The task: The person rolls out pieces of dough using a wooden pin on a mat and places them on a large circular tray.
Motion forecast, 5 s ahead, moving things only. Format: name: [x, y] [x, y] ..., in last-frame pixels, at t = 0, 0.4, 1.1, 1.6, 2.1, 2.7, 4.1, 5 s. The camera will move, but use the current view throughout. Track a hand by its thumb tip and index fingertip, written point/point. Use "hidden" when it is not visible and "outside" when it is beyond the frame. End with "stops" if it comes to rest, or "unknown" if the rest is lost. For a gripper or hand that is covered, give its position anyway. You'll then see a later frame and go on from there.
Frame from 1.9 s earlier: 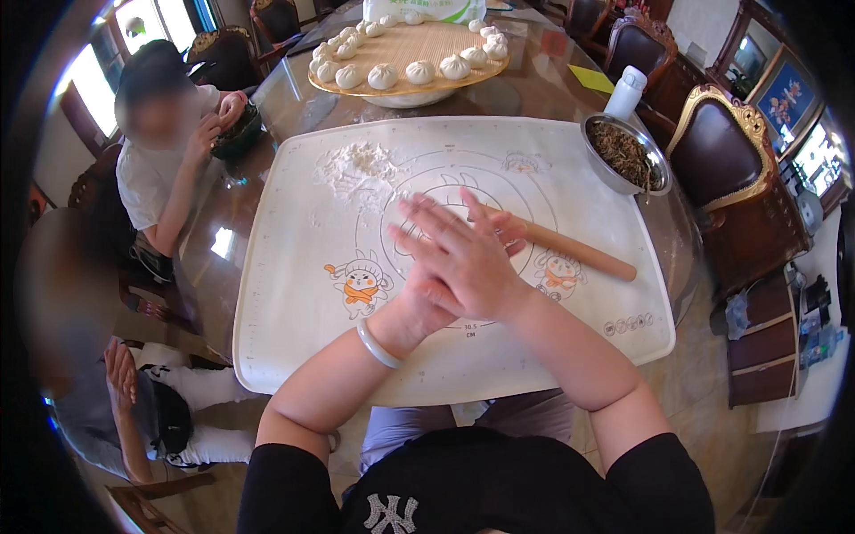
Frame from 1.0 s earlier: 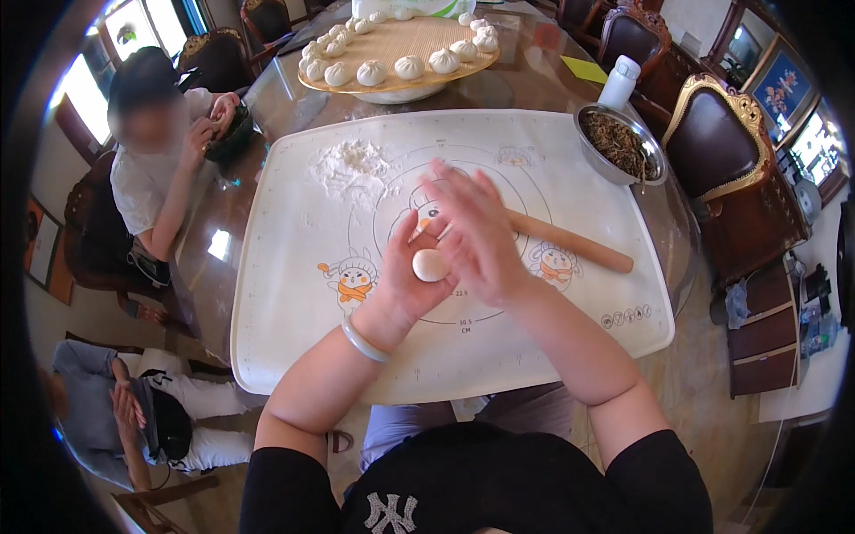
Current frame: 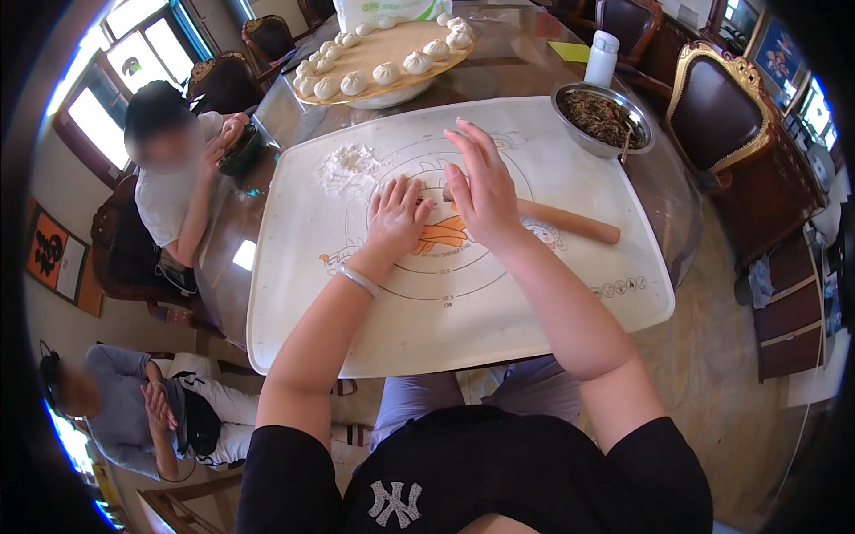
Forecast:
wooden rolling pin: [534, 211] [534, 211] [534, 207] [495, 273] [486, 267] [477, 242] [478, 247] [472, 235]
piece of white dough: hidden hidden [401, 233] [394, 248] [430, 246] [441, 237] [443, 242] [435, 231]
left hand: [426, 197]/[411, 176] [437, 205]/[419, 178] [404, 242]/[400, 226] [395, 242]/[392, 235] [435, 237]/[437, 230] [445, 234]/[443, 228] [442, 234]/[438, 230] [432, 228]/[432, 224]

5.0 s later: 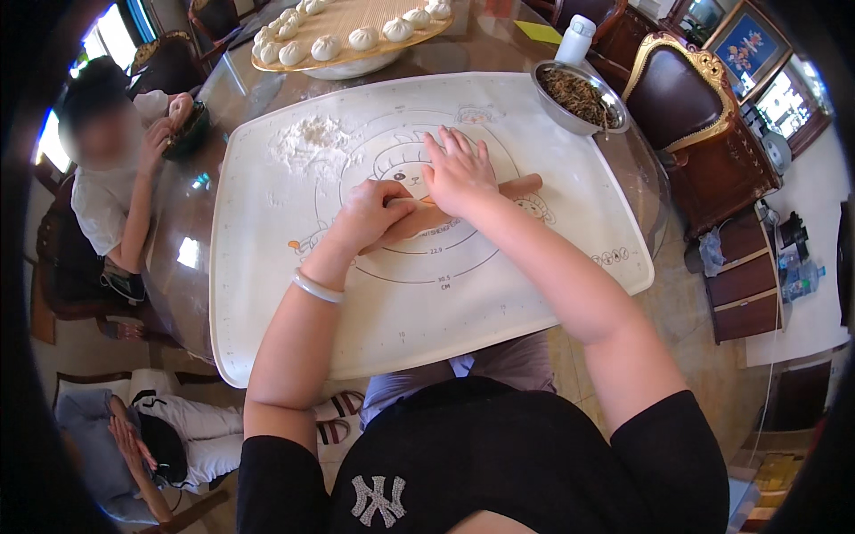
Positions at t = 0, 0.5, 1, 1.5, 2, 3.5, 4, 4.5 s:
wooden rolling pin: [452, 211] [469, 256] [443, 205] [468, 257] [459, 239] [469, 260] [453, 233] [459, 247]
piece of white dough: [412, 208] [410, 223] [404, 209] [401, 222] [404, 219] [411, 245] [408, 228] [421, 230]
left hand: [409, 206]/[407, 202] [408, 205]/[407, 206] [396, 200]/[391, 200] [400, 205]/[403, 204] [406, 209]/[403, 201] [414, 227]/[407, 222] [410, 223]/[407, 217] [415, 217]/[411, 213]
right hand: [427, 166]/[432, 134] [458, 248]/[464, 203] [409, 160]/[424, 130] [454, 264]/[463, 213] [462, 225]/[464, 192] [460, 258]/[469, 210] [434, 201]/[442, 164] [442, 235]/[453, 188]

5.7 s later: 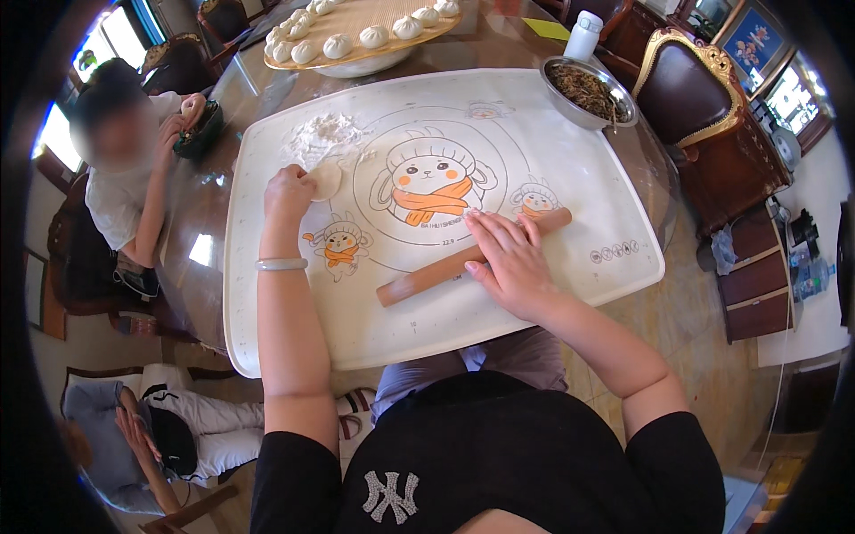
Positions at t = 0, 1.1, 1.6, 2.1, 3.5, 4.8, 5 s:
wooden rolling pin: [476, 256] [474, 254] [456, 213] [476, 262] [456, 224] [469, 251] [457, 224]
piece of white dough: [322, 180] [427, 230] [420, 226] [419, 229] [413, 214] stops
left hand: [320, 180]/[314, 177] [425, 221]/[423, 212] [421, 209]/[414, 209] [420, 209]/[422, 199] [414, 200]/[407, 199] [413, 194]/[413, 188] [419, 203]/[415, 198]
right hand: [471, 265]/[475, 218] [463, 262]/[474, 211] [431, 189]/[444, 148] [473, 282]/[483, 226] [432, 199]/[443, 158] [458, 256]/[467, 204] [430, 194]/[446, 151]

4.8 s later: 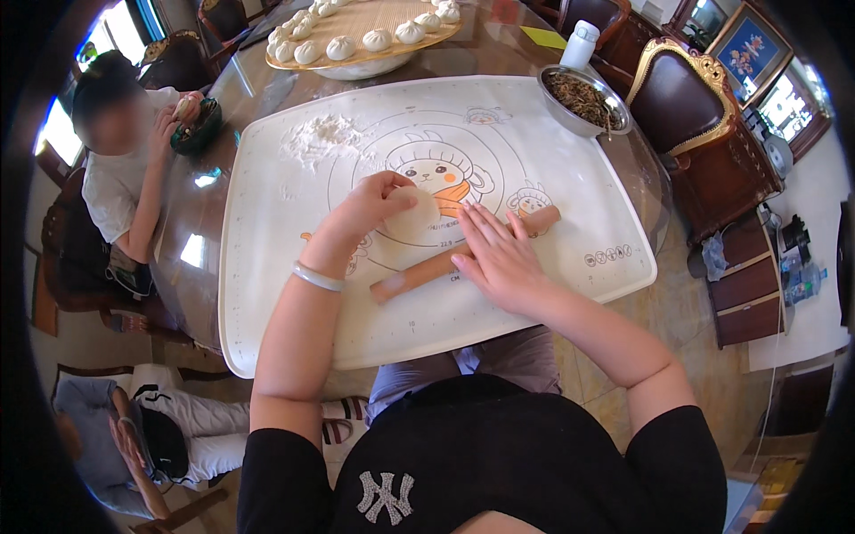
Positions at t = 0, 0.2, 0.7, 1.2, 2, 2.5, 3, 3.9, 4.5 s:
wooden rolling pin: [466, 254] [454, 227] [458, 233] [457, 240] [464, 244] [464, 244] [464, 242] [460, 237] [469, 251]
piece of white dough: [412, 214] [412, 217] [407, 217] [352, 179] [380, 180] [421, 209] [424, 213] [432, 216] [417, 199]
left hand: [412, 196]/[411, 191] [417, 205]/[413, 201] [403, 192]/[399, 189] [349, 173]/[346, 164] [412, 198]/[399, 161] [393, 186]/[387, 179] [416, 192]/[411, 187] [420, 194]/[417, 193] [410, 190]/[402, 170]
right hand: [455, 258]/[465, 207] [428, 197]/[445, 155] [455, 208]/[459, 180] [459, 209]/[470, 213] [462, 215]/[473, 217] [464, 215]/[475, 218] [463, 211]/[472, 206] [455, 208]/[466, 166] [468, 243]/[481, 199]

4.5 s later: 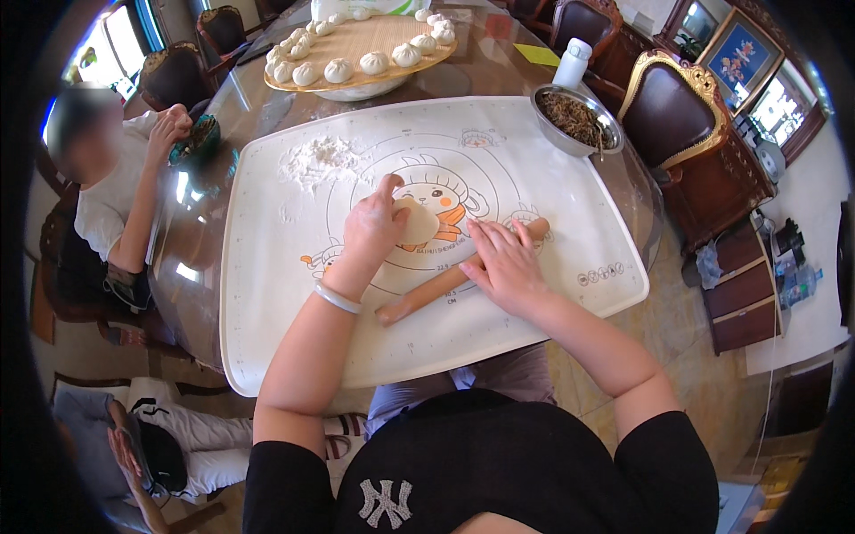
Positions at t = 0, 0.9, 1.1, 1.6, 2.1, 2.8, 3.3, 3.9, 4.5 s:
wooden rolling pin: [464, 272] [462, 269] [452, 254] [463, 272] [435, 228] [450, 255] [448, 253] [438, 225] [459, 268]
piece of white dough: [413, 222] [412, 246] [407, 248] [405, 240] [405, 232] [407, 246] [400, 242] [401, 231] [402, 230]
left hand: [406, 212]/[398, 192] [415, 230]/[415, 224] [416, 234]/[414, 229] [410, 218]/[406, 218] [406, 222]/[403, 217] [405, 225]/[401, 218] [395, 214]/[391, 210] [403, 222]/[397, 217] [397, 204]/[401, 206]
right hand: [463, 264]/[475, 221] [460, 257]/[471, 215] [442, 223]/[451, 185] [461, 268]/[469, 220] [414, 185]/[431, 154] [438, 234]/[450, 196] [434, 233]/[445, 195] [410, 190]/[425, 157] [462, 263]/[467, 228]

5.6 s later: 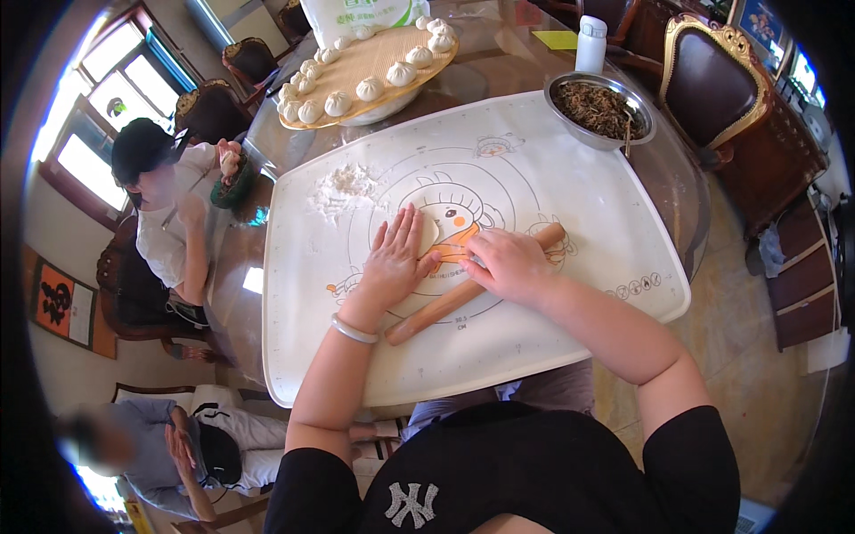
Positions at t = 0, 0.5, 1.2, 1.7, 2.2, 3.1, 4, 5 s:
wooden rolling pin: [477, 284] [477, 284] [477, 285] [478, 284] [480, 283] [479, 285] [477, 284] [469, 269]
piece of white dough: [413, 234] [413, 236] [413, 232] [412, 229] [413, 233] [413, 238] [433, 265] [429, 262]
right hand: [465, 263]/[475, 255] [464, 263]/[476, 255] [464, 265]/[474, 254] [466, 263]/[476, 248] [468, 263]/[478, 253] [467, 264]/[474, 252] [467, 262]/[468, 220] [455, 232]/[461, 194]

